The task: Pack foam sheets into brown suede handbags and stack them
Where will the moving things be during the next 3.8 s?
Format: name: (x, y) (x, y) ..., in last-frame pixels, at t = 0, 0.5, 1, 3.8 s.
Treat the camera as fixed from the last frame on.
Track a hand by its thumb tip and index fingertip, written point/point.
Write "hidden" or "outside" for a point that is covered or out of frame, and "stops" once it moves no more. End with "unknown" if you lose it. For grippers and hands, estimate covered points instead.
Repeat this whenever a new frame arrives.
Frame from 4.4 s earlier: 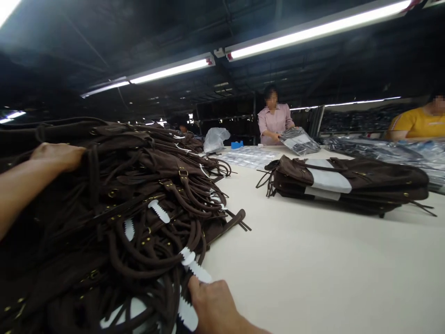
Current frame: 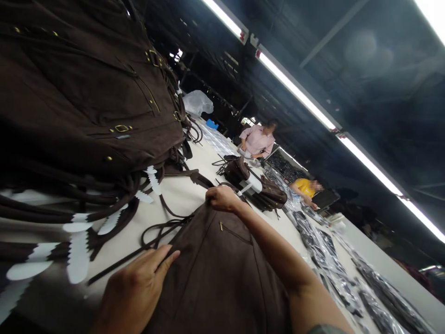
brown suede handbag: (217, 278) (222, 277) (224, 285) (244, 283)
left hand: (174, 256)/(173, 252) (163, 272)/(180, 260) (171, 268)/(175, 263) (301, 294)/(270, 283)
right hand: (211, 203)/(205, 203) (202, 201)/(200, 197) (206, 211)/(204, 207) (283, 311)/(278, 307)

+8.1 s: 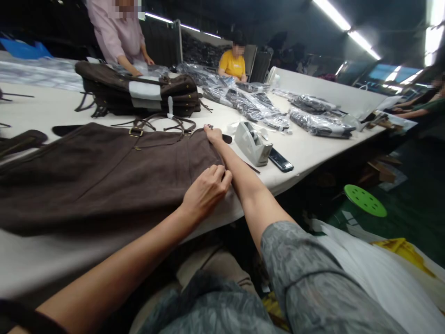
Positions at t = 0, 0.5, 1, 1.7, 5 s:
brown suede handbag: (122, 176) (121, 167) (139, 166) (149, 174) (126, 157)
left hand: (221, 181)/(227, 175) (196, 184)/(197, 161) (35, 198)/(53, 193) (73, 236)/(85, 211) unknown
right hand: (206, 127)/(207, 138) (207, 134)/(206, 129) (203, 179)/(206, 173) (220, 179)/(223, 170) (205, 166)/(185, 163)

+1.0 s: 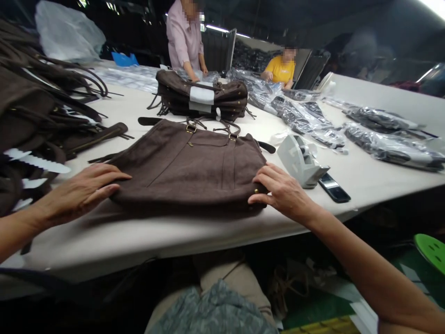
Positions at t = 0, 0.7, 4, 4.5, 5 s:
brown suede handbag: (191, 169) (198, 178) (179, 156) (184, 159) (178, 174)
left hand: (115, 182)/(125, 178) (133, 221)/(143, 199) unknown
right hand: (248, 195)/(251, 188) (264, 198)/(269, 188) (245, 176)/(227, 170) (240, 194)/(236, 170) (260, 200)/(242, 185)

